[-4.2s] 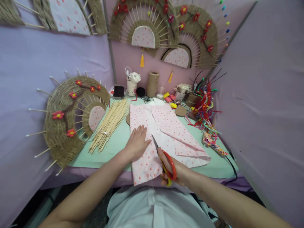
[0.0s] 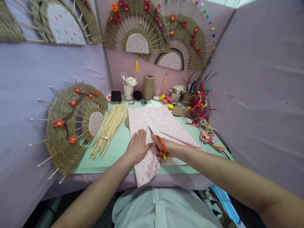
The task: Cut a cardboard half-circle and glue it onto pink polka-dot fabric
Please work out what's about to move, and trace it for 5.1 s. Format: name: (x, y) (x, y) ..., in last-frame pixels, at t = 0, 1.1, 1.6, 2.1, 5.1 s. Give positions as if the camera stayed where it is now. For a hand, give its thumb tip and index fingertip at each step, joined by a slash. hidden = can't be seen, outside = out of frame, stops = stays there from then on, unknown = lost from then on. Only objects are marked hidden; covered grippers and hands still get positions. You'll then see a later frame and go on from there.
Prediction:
red and yellow scissors: (158, 142) (157, 137) (156, 137) hidden (152, 129)
large pink polka-dot fabric: (162, 129) (163, 127) (163, 127) (163, 127) (160, 123)

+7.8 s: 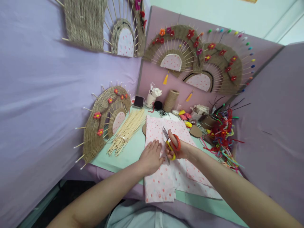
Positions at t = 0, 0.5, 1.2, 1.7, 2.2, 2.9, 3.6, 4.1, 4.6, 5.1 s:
red and yellow scissors: (171, 142) (169, 138) (169, 137) (168, 135) (169, 134) (168, 133) (168, 133) (167, 132) (166, 129) (166, 127)
right hand: (171, 130)/(167, 146) (167, 128)/(165, 142) (165, 128)/(165, 140) (165, 126)/(164, 137) (165, 123)/(165, 136) (163, 124)/(165, 134) (164, 121)/(164, 132) (164, 120)/(164, 131) (163, 119)/(163, 129) (163, 118)/(163, 127)

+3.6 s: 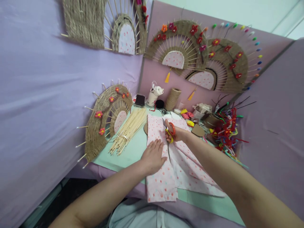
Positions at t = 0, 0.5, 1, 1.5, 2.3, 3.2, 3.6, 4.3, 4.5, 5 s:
red and yellow scissors: (170, 132) (169, 131) (168, 128) (168, 126) (167, 124) (184, 148) (191, 142) (208, 157) (203, 165) (215, 168)
large pink polka-dot fabric: (185, 158) (184, 157) (183, 157) (183, 157) hidden (185, 142) (188, 139) (197, 146) stops
pink polka-dot fabric strip: hidden hidden hidden hidden hidden (160, 170) (160, 159) (159, 158) (160, 158) (175, 152)
right hand: (166, 120)/(166, 131) (166, 119)/(166, 130) (165, 118)/(165, 128) (164, 117)/(165, 126) (163, 115)/(164, 124) (179, 159)/(186, 156) (191, 146)/(194, 148) (201, 162)/(205, 164) (195, 168)/(195, 169) (205, 169)/(203, 173)

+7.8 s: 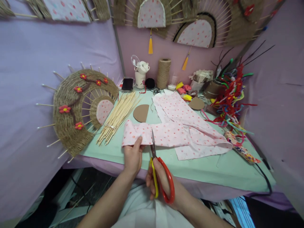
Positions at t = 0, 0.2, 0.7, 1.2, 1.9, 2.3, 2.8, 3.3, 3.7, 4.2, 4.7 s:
red and yellow scissors: (156, 162) (156, 162) (156, 164) (156, 161) (157, 156) (156, 153) (156, 150) (155, 147) (155, 142) (155, 141) (167, 142)
pink polka-dot fabric strip: (159, 134) (159, 135) (159, 135) (159, 134) (158, 134) (158, 134) (158, 133) (158, 133) (159, 132) (159, 132) (166, 131)
right hand: (153, 155)/(147, 175) (154, 155)/(149, 179) (155, 157)/(151, 190) (156, 154)/(148, 172) (154, 150)/(150, 172) (156, 144)/(149, 162) (152, 142)/(149, 163) (154, 138)/(149, 158) (152, 133)/(148, 153) (151, 134)/(151, 155) (169, 134)/(162, 151)

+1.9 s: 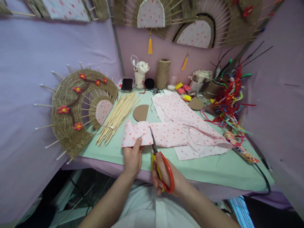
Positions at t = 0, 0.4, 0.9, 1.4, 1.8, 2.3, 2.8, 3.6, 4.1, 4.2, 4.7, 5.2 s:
red and yellow scissors: (157, 156) (156, 153) (156, 150) (155, 148) (155, 143) (155, 141) (167, 142) (199, 144) (201, 146) (202, 146) (209, 147) (198, 138)
large pink polka-dot fabric: (186, 121) (186, 121) (186, 121) (186, 121) (186, 121) (186, 121) (186, 121) (186, 121) (185, 117) (186, 117) (216, 115) (210, 55)
pink polka-dot fabric strip: (158, 134) (158, 134) (158, 133) (158, 133) (159, 132) (159, 132) (166, 132) stops
small pink polka-dot fabric piece: hidden hidden hidden hidden hidden hidden (132, 131) (175, 79) (175, 99) stops
left hand: (142, 135)/(134, 128) (142, 136)/(134, 128) (141, 136)/(134, 128) (141, 136)/(134, 128) (141, 137)/(133, 127) (141, 137)/(134, 128) (140, 133)/(133, 125) (155, 72)/(155, 73) (169, 107)/(162, 101) (170, 104)/(165, 101) (207, 82)/(209, 82) outside
right hand: (154, 150)/(150, 173) (156, 144)/(149, 162) (152, 143)/(149, 164) (154, 139)/(149, 158) (152, 133)/(148, 153) (151, 135)/(151, 156) (169, 134)/(163, 151) (206, 141)/(191, 152) (209, 142)/(194, 153) (209, 143)/(194, 154) (216, 145)/(199, 155) (198, 142)/(203, 147)

